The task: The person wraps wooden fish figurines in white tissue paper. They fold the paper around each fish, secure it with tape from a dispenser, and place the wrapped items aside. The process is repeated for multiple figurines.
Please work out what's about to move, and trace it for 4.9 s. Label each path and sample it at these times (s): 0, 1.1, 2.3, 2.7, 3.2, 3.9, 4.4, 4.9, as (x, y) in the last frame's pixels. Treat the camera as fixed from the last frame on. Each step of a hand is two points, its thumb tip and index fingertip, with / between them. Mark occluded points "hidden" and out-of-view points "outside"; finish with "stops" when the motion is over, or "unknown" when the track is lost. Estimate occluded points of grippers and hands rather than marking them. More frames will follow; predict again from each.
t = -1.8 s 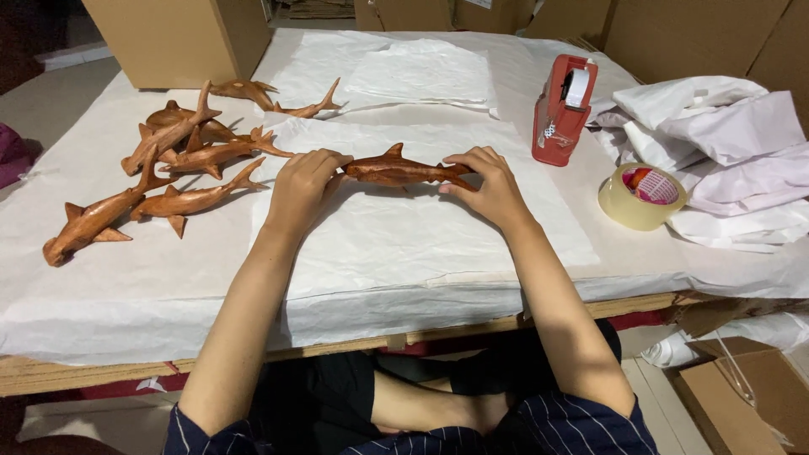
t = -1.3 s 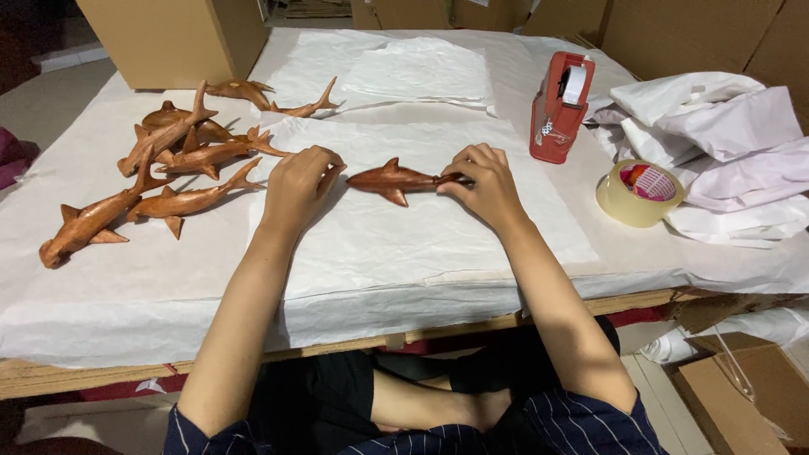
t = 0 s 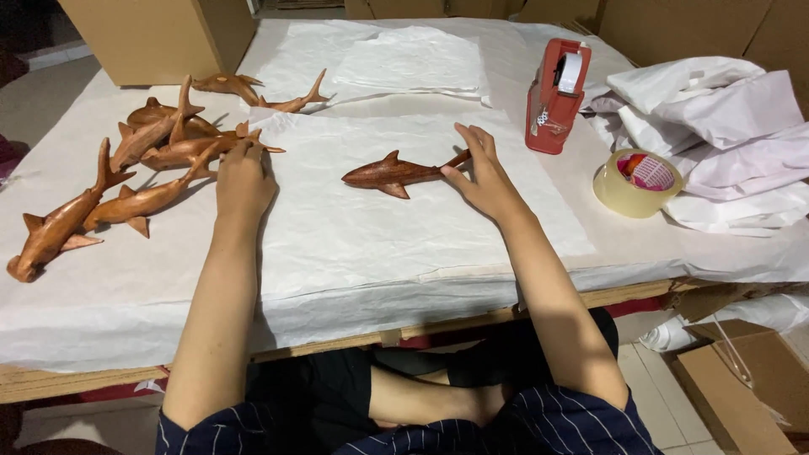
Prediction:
white tissue paper sheet: (410, 196) (413, 216) (406, 209) (406, 209) (386, 219) (395, 200) (400, 181) (391, 178)
left hand: (264, 158)/(261, 144) (316, 209)/(295, 183) (318, 198)/(299, 177) (351, 232)/(336, 201) (319, 240)/(307, 207) (264, 241)/(273, 225) (291, 177)/(286, 160) (390, 179)/(394, 169)
right hand: (444, 168)/(456, 126) (490, 208)/(524, 165) (491, 194)/(502, 177) (508, 193)/(503, 173) (507, 191)/(504, 167) (571, 201)/(561, 194) (521, 163)/(525, 153) (522, 157)/(532, 140)

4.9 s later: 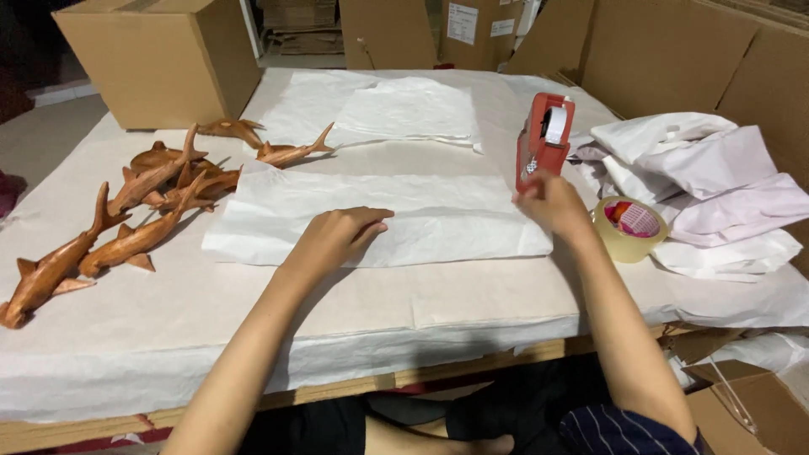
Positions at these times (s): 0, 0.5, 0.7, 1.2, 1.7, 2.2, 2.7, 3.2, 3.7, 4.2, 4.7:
white tissue paper sheet: (386, 221) (380, 223) (379, 222) (374, 213) (383, 228) (382, 231) (372, 230) (374, 232) (382, 229) (382, 219) (384, 241)
left hand: (385, 224)/(389, 214) (381, 234)/(383, 221) (383, 234)/(383, 222) (386, 236)/(387, 223) (384, 238)/(387, 225) (385, 239)/(385, 222) (239, 201)/(222, 196) (300, 213)/(297, 189) (381, 241)/(383, 227) stops
right hand: (512, 201)/(520, 186) (416, 192)/(440, 219) (405, 193)/(406, 178) (412, 177)/(412, 161) (496, 250)/(507, 243) (407, 248)/(404, 210) (396, 258)/(395, 231) (398, 260)/(397, 233) (402, 194)/(398, 190) (412, 183)/(412, 168) (418, 245)/(417, 245)

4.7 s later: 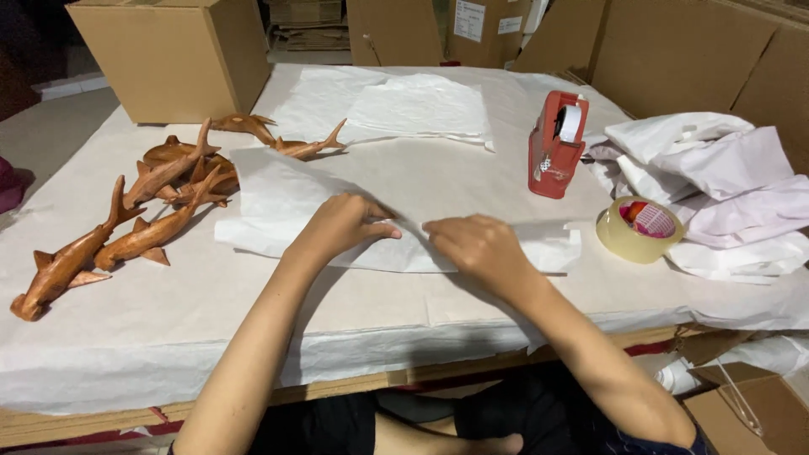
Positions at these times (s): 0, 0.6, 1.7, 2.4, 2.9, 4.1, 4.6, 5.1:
white tissue paper sheet: (399, 236) (394, 238) (387, 238) (385, 239) (433, 268) (420, 260) stops
left hand: (400, 236)/(395, 222) (262, 220)/(193, 180) (213, 247)/(232, 220) (396, 233)/(391, 221) (398, 244)/(410, 207) (391, 247)/(418, 209) (397, 250)/(421, 212) (401, 257)/(391, 200)
right hand: (435, 241)/(434, 241) (438, 255)/(435, 252) (498, 256)/(493, 256) (498, 229)/(502, 202) (488, 326)/(466, 285) (441, 312)/(429, 316) (447, 308)/(431, 306) (436, 242)/(432, 204)

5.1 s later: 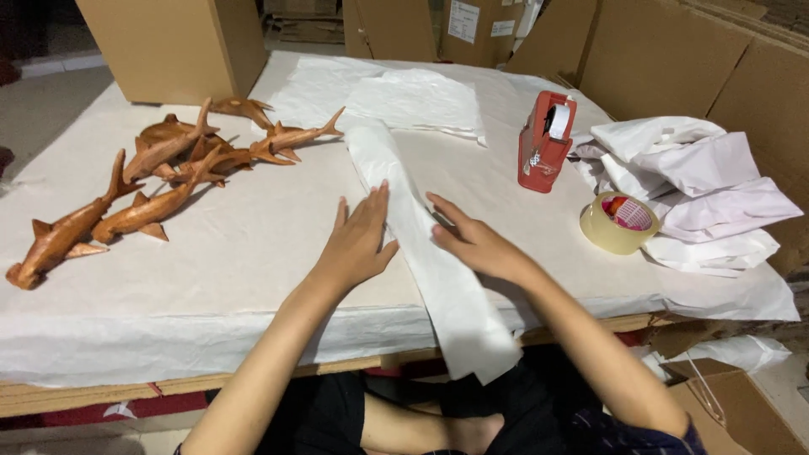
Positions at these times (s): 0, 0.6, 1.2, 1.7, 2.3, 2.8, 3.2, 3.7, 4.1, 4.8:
white tissue paper sheet: (421, 246) (430, 240) (465, 234) (467, 245) (457, 249) (458, 248) (459, 241) (459, 228) (460, 245) (458, 247)
left hand: (397, 243)/(389, 188) (412, 238)/(389, 186) (461, 220)/(460, 206) (474, 216)/(475, 197) (426, 263)/(467, 237) (455, 282)/(459, 255) (452, 273)/(459, 256) (462, 283)/(464, 260) (448, 280)/(467, 265) (430, 277)/(466, 259)
right hand: (432, 228)/(429, 193) (432, 225)/(435, 181) (479, 224)/(486, 188) (498, 214)/(475, 210) (488, 246)/(459, 235) (489, 264)/(474, 230) (477, 308)/(466, 266) (495, 294)/(476, 268) (479, 330)/(485, 276) (466, 369)/(477, 385)

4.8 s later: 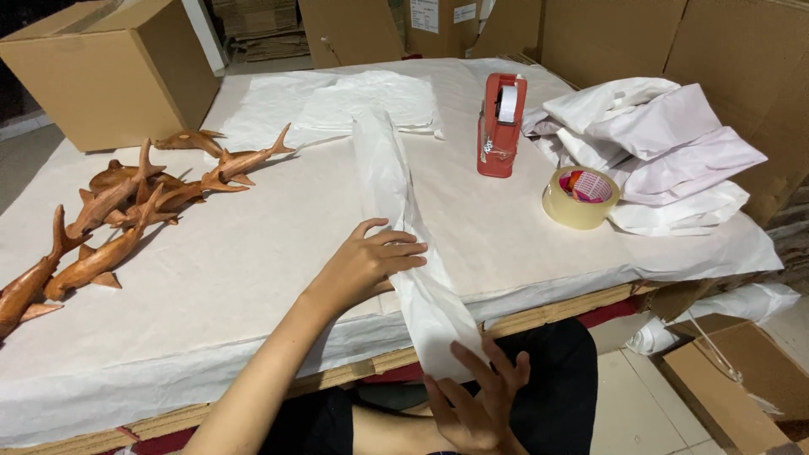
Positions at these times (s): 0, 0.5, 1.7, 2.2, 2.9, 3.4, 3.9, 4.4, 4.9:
white tissue paper sheet: (411, 250) (400, 247) (398, 223) (396, 220) (390, 212) (381, 216) (356, 220) (356, 178) (351, 187)
left hand: (393, 284)/(423, 261) (390, 269)/(414, 261) (416, 283)/(410, 266) (401, 275)/(394, 282) (385, 251)/(369, 208) (369, 244)/(368, 231) (351, 256)/(353, 244) (345, 240)/(338, 215) (359, 246)/(337, 199)
right hand: (428, 375)/(442, 390) (499, 340)/(488, 325) (443, 280)/(443, 241) (439, 261)/(439, 250) (409, 247)/(422, 231) (393, 246)/(405, 238) (365, 252)/(371, 235) (374, 256)/(385, 243) (368, 261)/(386, 229)

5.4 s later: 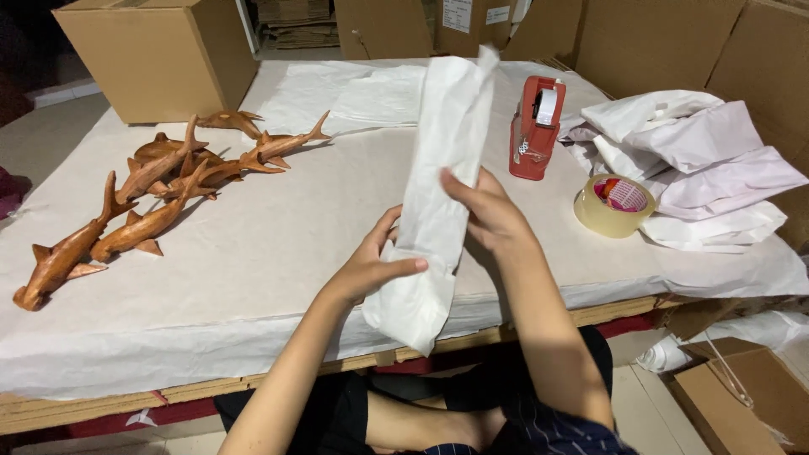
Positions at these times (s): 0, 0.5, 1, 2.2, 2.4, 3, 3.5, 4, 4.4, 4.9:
white tissue paper sheet: (435, 209) (436, 212) (443, 216) (436, 209) (425, 240) (408, 247) (408, 248) (407, 249) (405, 247) (409, 253)
left hand: (422, 261)/(412, 206) (429, 261)/(426, 215) (431, 269)/(433, 220) (428, 258)/(423, 216) (426, 255)/(423, 217) (424, 249)/(412, 210) (420, 247)/(408, 209) (413, 237)/(409, 210) (416, 242)/(408, 214) (429, 255)/(419, 220)
right hand: (445, 172)/(440, 155) (442, 161)/(451, 152) (494, 57)/(516, 33) (422, 178)/(451, 139) (430, 198)/(445, 160) (437, 242)/(391, 192) (451, 245)/(401, 193) (429, 222)/(409, 191) (438, 247)/(402, 222) (425, 316)/(404, 244)

